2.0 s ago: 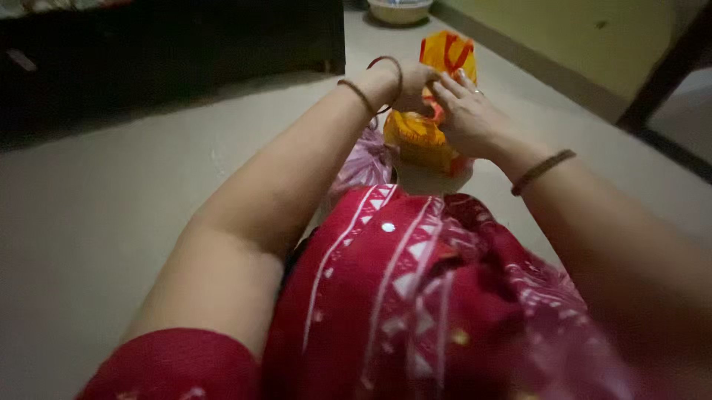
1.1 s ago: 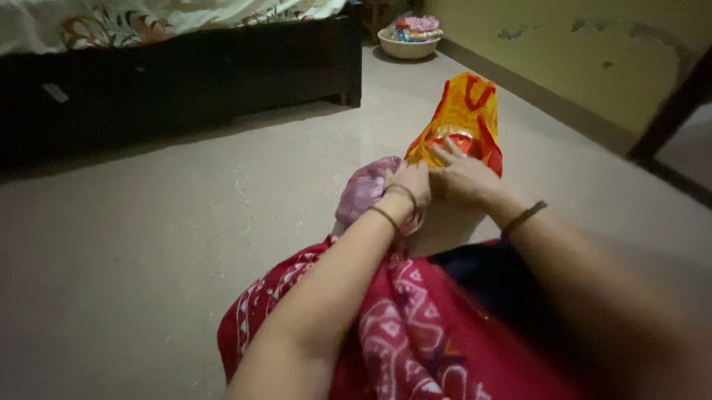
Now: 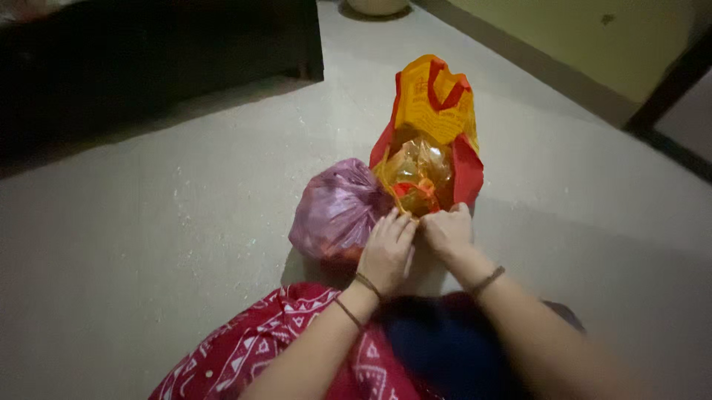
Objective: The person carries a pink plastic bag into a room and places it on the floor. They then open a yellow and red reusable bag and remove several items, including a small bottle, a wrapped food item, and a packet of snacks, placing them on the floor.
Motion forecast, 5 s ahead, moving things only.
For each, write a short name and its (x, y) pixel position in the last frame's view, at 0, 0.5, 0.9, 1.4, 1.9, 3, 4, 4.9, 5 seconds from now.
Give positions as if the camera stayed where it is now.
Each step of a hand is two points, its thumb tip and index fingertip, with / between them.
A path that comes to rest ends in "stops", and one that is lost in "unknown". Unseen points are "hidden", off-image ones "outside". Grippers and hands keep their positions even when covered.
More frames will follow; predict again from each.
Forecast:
yellow and red reusable bag: (432, 139) (455, 192) (455, 204) (454, 203) (449, 195) stops
orange plastic bag: (421, 169) (444, 234) (429, 244) (425, 249) (411, 235) (290, 242) (303, 235) (307, 243) (303, 246)
left hand: (411, 246)/(413, 219) (427, 236)/(429, 229) (406, 257)/(400, 249) (402, 252)/(396, 242) (427, 264)/(408, 223) (320, 214)/(313, 213) (309, 198)/(317, 186) (308, 202)/(308, 195) (304, 204)/(305, 197)
right hand: (430, 225)/(431, 232) (432, 303)/(436, 303) (433, 266)/(428, 230) (435, 240)/(432, 236) (456, 181)/(452, 170) (344, 194)/(339, 172) (329, 192)/(328, 193) (315, 209)/(320, 192) (312, 213)/(316, 197)

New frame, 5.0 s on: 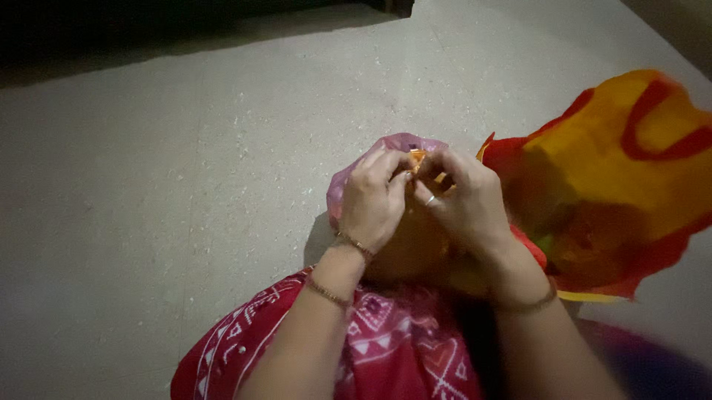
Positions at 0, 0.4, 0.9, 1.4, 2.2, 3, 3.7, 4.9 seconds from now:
orange plastic bag: (412, 233) (388, 257) (367, 275) (365, 281) (367, 285) (368, 285) (368, 284) (366, 201)
left hand: (405, 171)/(408, 162) (388, 198)/(389, 186) (364, 235)/(359, 229) (369, 239)/(364, 222) (370, 236)/(368, 225) (372, 244)/(372, 235) (375, 225)/(374, 231) (384, 147)/(383, 143)
right hand: (413, 184)/(425, 164) (397, 204)/(401, 192) (375, 239)/(371, 226) (378, 237)/(377, 222) (376, 252)/(386, 241) (378, 253)/(388, 237) (377, 255)/(383, 237) (403, 161)/(401, 150)

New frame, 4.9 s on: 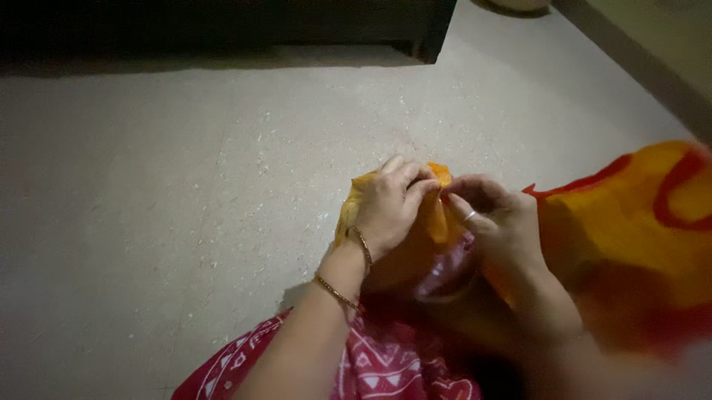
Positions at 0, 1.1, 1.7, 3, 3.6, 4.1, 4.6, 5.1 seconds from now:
orange plastic bag: (406, 236) (409, 235) (406, 236) (410, 244) (418, 247) (412, 245) (411, 248) (410, 252)
left hand: (432, 184)/(430, 179) (440, 193)/(437, 193) (433, 193)/(432, 187) (429, 196)/(420, 190) (437, 199)/(443, 180) (433, 195)/(426, 182) (429, 201)/(421, 193) (427, 197)/(427, 191)

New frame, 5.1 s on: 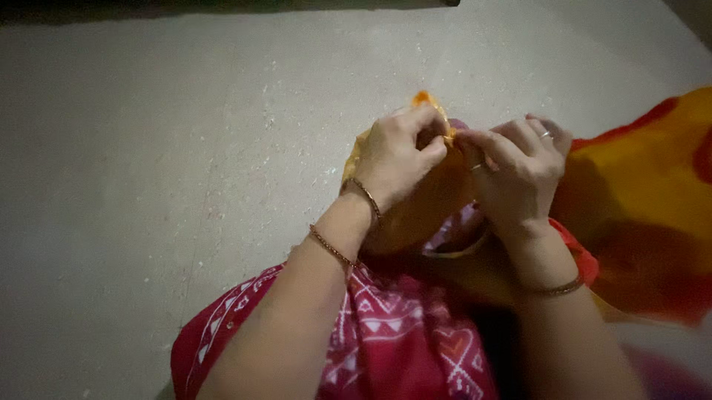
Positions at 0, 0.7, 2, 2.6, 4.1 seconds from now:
orange plastic bag: (417, 200) (414, 204) (442, 188) (437, 205) (449, 205)
left hand: (440, 139)/(439, 133) (432, 143)/(436, 137) (487, 108)/(485, 87) (465, 131)/(462, 126) (470, 140)/(468, 134)
right hand: (461, 140)/(464, 138) (462, 140)/(458, 140) (499, 131)/(496, 138) (470, 143)/(488, 143) (480, 147)/(490, 149)

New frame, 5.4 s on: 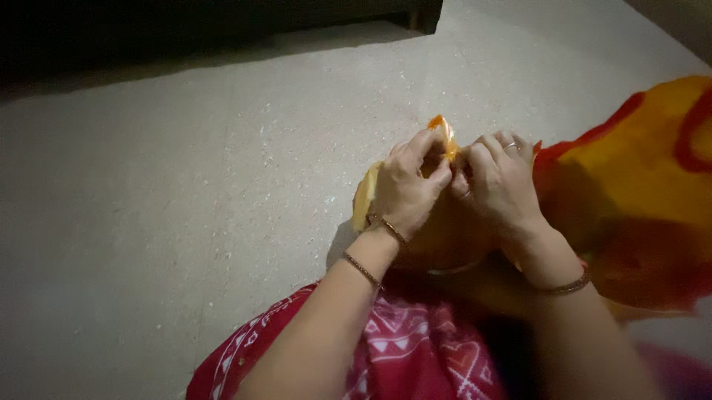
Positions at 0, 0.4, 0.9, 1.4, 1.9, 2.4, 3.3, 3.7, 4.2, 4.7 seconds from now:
orange plastic bag: (432, 220) (433, 211) (428, 220) (425, 218) (424, 218) (429, 215) (424, 212) (430, 209) (428, 209) (325, 183)
plastic-wrapped green food item: hidden hidden hidden hidden hidden hidden hidden (427, 208) (424, 210) (357, 190)
left hand: (448, 162)/(441, 150) (422, 144)/(407, 138) (432, 150)/(422, 140) (432, 144)/(417, 138) (434, 145)/(419, 136) (440, 148)/(429, 140) (391, 162)/(388, 153) (374, 131)/(381, 131) (376, 153)/(383, 152) (249, 78)/(282, 90)
right hand: (456, 168)/(464, 161) (481, 149)/(489, 144) (445, 169)/(458, 159) (444, 161)/(454, 159) (453, 163)/(455, 158) (504, 129)/(488, 132) (487, 168)/(495, 135) (536, 121)/(530, 119) (549, 141)/(540, 79) (505, 32)/outside

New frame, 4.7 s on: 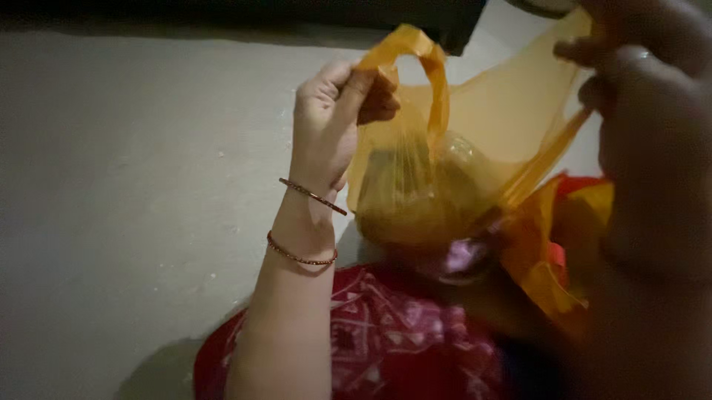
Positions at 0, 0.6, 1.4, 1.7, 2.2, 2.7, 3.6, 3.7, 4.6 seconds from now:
orange plastic bag: (439, 172) (275, 174) (339, 214) (338, 216) (333, 216) (327, 223) (311, 229) (311, 239) (311, 239)
plastic-wrapped green food item: (428, 187) (285, 198) (316, 209) (325, 212) (328, 211) (328, 205) (333, 181) (336, 167) (228, 153)
left hand: (368, 63)/(388, 81) (236, 112)/(255, 124) (318, 191)/(320, 177) (294, 194)/(292, 203) (307, 208)/(303, 202) (307, 209)/(312, 200) (276, 133)/(293, 161) (272, 135)/(287, 147) (165, 129)/(185, 160)
right hand: (617, 73)/(590, 10) (386, 110)/(356, 76) (385, 191)/(368, 171) (380, 185)/(382, 156) (338, 223)/(349, 200) (315, 230)/(344, 199) (354, 184)/(365, 159) (371, 166)/(380, 143) (250, 185)/(277, 155)

